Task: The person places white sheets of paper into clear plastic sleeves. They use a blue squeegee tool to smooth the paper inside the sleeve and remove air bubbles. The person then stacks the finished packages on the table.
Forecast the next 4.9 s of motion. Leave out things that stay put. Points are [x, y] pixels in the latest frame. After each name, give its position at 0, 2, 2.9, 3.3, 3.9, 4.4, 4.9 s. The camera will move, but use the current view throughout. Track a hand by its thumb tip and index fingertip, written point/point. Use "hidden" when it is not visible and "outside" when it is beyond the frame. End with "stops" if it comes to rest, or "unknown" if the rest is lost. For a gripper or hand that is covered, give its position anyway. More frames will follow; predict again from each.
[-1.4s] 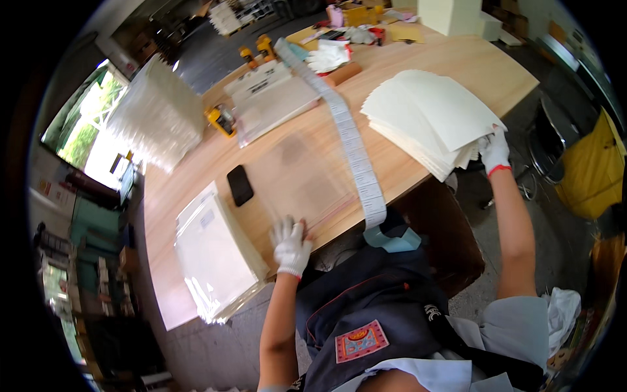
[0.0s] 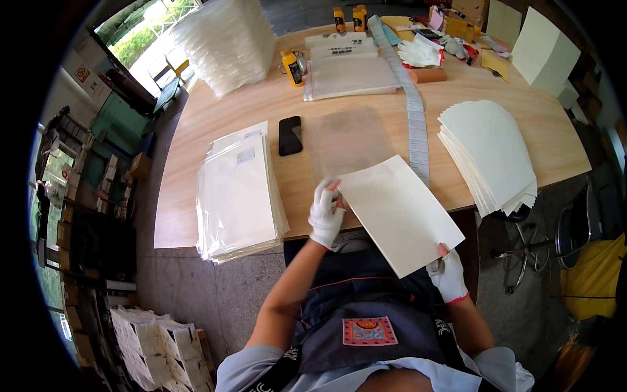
white paper sheet: [400, 213] [366, 187] [355, 192] [355, 192] [355, 192] [348, 221] [342, 219]
clear plastic sleeve: [351, 152] [366, 191] [355, 194] [355, 194] [355, 194] [348, 221] [342, 219]
long blue-backed strip of labels: [415, 118] [415, 118] [415, 118] [429, 154] [419, 146] [419, 130] [419, 130]
small printed label: hidden hidden hidden [426, 254] [379, 237] [362, 188] [359, 178]
left hand: [335, 198]/[331, 185] [329, 251]/[335, 255] [339, 254]/[346, 253] [403, 251]/[404, 249] [394, 253]/[396, 252] [321, 279]/[322, 272] [312, 264]/[316, 257]
right hand: [444, 241]/[435, 241] [472, 281]/[478, 275] [421, 234]/[426, 226] [439, 249]/[442, 244] [392, 236]/[391, 235] [367, 180]/[368, 182] [392, 223]/[408, 226]

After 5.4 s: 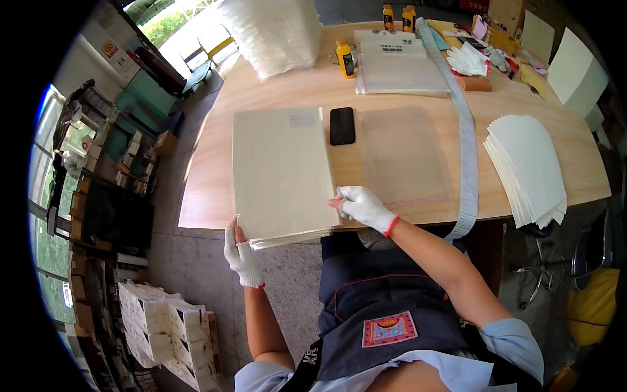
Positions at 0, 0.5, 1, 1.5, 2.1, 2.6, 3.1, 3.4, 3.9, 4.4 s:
white paper sheet: [531, 165] [531, 165] [531, 165] [535, 157] [453, 218] [438, 215] [418, 184] [407, 180] [406, 181] [407, 190]
clear plastic sleeve: [403, 157] [403, 157] [403, 157] [403, 157] [407, 151] [403, 160] [417, 183] [410, 184] [408, 184] [408, 194]
left hand: [239, 231]/[239, 216] [258, 259]/[253, 255] [353, 251]/[359, 246] [395, 207]/[398, 191] [380, 189]/[384, 182] [400, 198]/[393, 188] [412, 251]/[415, 249] [391, 241]/[393, 243] [378, 243]/[382, 247] [367, 250]/[370, 256]
right hand: [333, 202]/[339, 209] [483, 199]/[479, 195] [542, 207]/[540, 215] [555, 192]/[554, 188] [491, 249]/[485, 241] [470, 256]/[461, 255] [449, 235]/[439, 229] [429, 242]/[419, 242] [387, 250]/[391, 244] [500, 280]/[501, 279]

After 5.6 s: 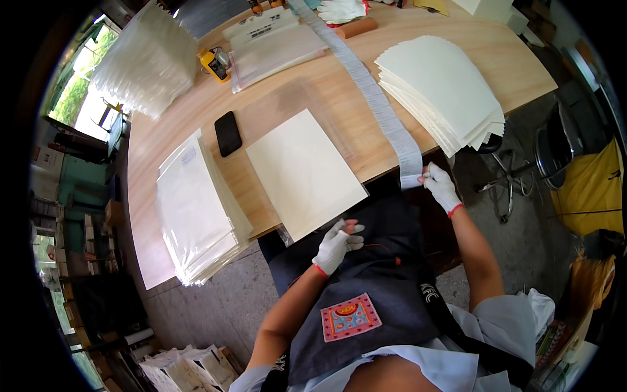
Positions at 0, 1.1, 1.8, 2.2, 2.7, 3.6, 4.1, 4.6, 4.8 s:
white paper sheet: [305, 172] [308, 198] [307, 197] [192, 211] stops
white paper sheet: [446, 87] [446, 87] [446, 87] [446, 87] [446, 87] [440, 69] [363, 210] [359, 177] [361, 171]
clear plastic sleeve: [305, 174] [308, 198] [307, 197] [192, 211] stops
long blue-backed strip of labels: [372, 93] [333, 89] stops
small printed label: [411, 181] [316, 186] [309, 152] [184, 161] [186, 170] stops
left hand: [346, 225]/[352, 221] [299, 255]/[300, 255] [284, 250]/[282, 239] [181, 278]/[172, 262] [217, 289]/[213, 285] [298, 189]/[296, 175] [290, 180]/[292, 171] [281, 182]/[279, 171] [280, 179]/[278, 170]
right hand: [421, 180]/[423, 175] [325, 177]/[322, 179] [364, 213]/[370, 212] [241, 218]/[257, 220] [385, 157]/[383, 157] [476, 95]/[473, 94] [424, 199]/[412, 201] [418, 195]/[409, 193] [418, 196]/[409, 196]

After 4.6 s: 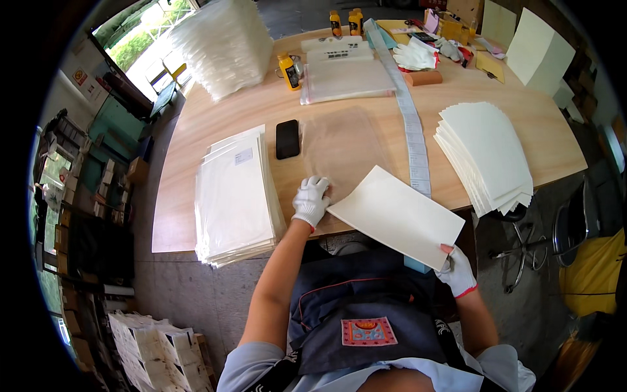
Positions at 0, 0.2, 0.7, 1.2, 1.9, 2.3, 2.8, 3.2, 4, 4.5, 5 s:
white paper sheet: [397, 216] [399, 211] [396, 215] [390, 219] [352, 184] [352, 184] [356, 193] [353, 193] [347, 196] stops
clear plastic sleeve: [345, 155] [344, 155] [344, 156] [360, 190] [352, 189] [352, 188] [356, 196] [354, 197] [347, 198] stops
long blue-backed strip of labels: [412, 122] [412, 122] [412, 122] [412, 122] [412, 122] [412, 122] [412, 122] [412, 122] [419, 149] [417, 141] [405, 128]
left hand: [326, 198]/[328, 188] [326, 196]/[327, 187] [340, 204]/[328, 186] [362, 234]/[370, 229] [336, 249]/[341, 250] [333, 252]/[339, 254] [323, 257]/[325, 260] [331, 255]/[325, 253] [382, 249]/[386, 245] [405, 240]/[407, 241] [392, 244]/[396, 246]
right hand: [444, 244]/[437, 241] [443, 245]/[436, 243] [432, 248]/[424, 249] [419, 252]/[415, 250] [357, 253]/[357, 250] [342, 255]/[344, 250] [473, 276]/[480, 274] [402, 243]/[407, 234] [424, 248]/[430, 234] [423, 255]/[431, 248] [421, 250]/[424, 247]

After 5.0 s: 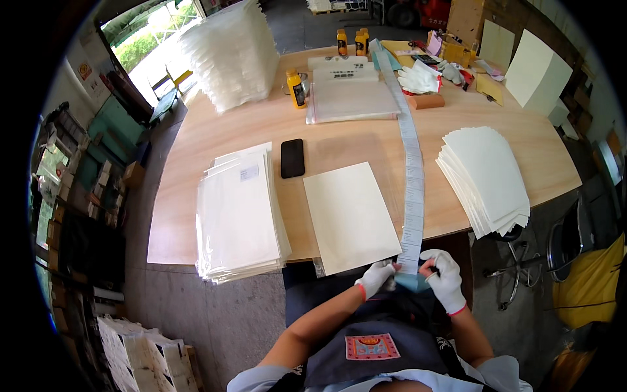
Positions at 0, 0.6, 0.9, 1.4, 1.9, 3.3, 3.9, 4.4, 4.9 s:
white paper sheet: [351, 218] [346, 249] [346, 247] [260, 210] [239, 215] stops
white paper sheet: [488, 174] [488, 174] [488, 174] [488, 174] [488, 174] [425, 221] [401, 234] [389, 238] [360, 207]
clear plastic sleeve: [351, 219] [346, 249] [346, 247] [260, 210] [239, 215] stops
clear plastic sleeve: hidden [354, 172] [354, 172] [354, 172] [354, 172] [354, 172] [359, 176] [371, 209] [362, 211]
small printed label: [410, 267] [355, 208] [353, 207] [273, 160] [242, 172] stops
left hand: [393, 265]/[397, 266] [318, 299]/[326, 301] [318, 299]/[324, 297] [230, 269]/[225, 254] [212, 266]/[198, 253] [335, 211]/[334, 205] [335, 223]/[336, 210] [364, 258]/[370, 253] [349, 269]/[351, 269]
right hand: [424, 271]/[427, 268] [361, 201]/[362, 202] [368, 214]/[375, 206] [319, 244]/[325, 252] [376, 229]/[376, 224] [478, 239]/[467, 235] [431, 267]/[425, 267] [412, 273]/[407, 274] [379, 267]/[373, 268]

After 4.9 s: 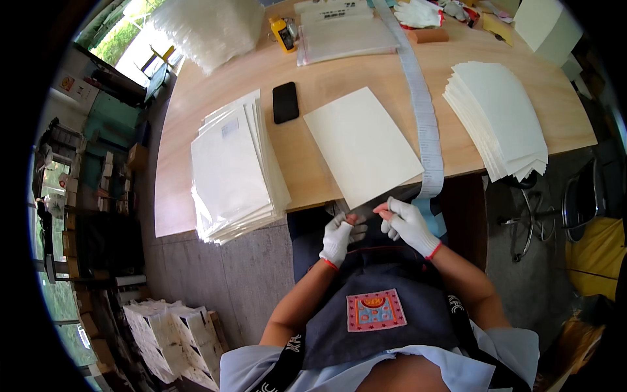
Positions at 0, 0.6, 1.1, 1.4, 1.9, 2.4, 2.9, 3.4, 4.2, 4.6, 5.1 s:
white paper sheet: [362, 146] [362, 145] [362, 155] [362, 156] [356, 157] [355, 158] [355, 158] [355, 158] [356, 192] [319, 177] [233, 163]
clear plastic sleeve: [362, 150] [363, 149] [363, 159] [363, 159] [356, 158] [355, 159] [355, 159] [355, 159] [356, 192] [319, 177] [233, 163]
long blue-backed strip of labels: [421, 100] [421, 100] [421, 100] [421, 100] [421, 100] [426, 111] [426, 96] [419, 82] stops
small printed label: hidden hidden hidden hidden hidden hidden [435, 214] [427, 218] [369, 145] [330, 133] [238, 115]
left hand: [354, 215]/[358, 215] [342, 215]/[347, 219] [329, 231]/[328, 223] [340, 222]/[332, 222] [326, 213]/[319, 212] [373, 221]/[377, 213] [423, 204]/[426, 207] [368, 211]/[370, 206] [331, 247]/[334, 244] [286, 231]/[285, 219] [206, 231]/[197, 220]
right hand: [386, 211]/[379, 213] [359, 218]/[359, 215] [463, 243]/[469, 242] [411, 203]/[415, 194] [376, 217]/[372, 204] [434, 203]/[437, 198] [446, 223]/[454, 221] [437, 221]/[440, 218] [383, 141]/[391, 137] [368, 207]/[373, 213] [292, 173]/[297, 176]

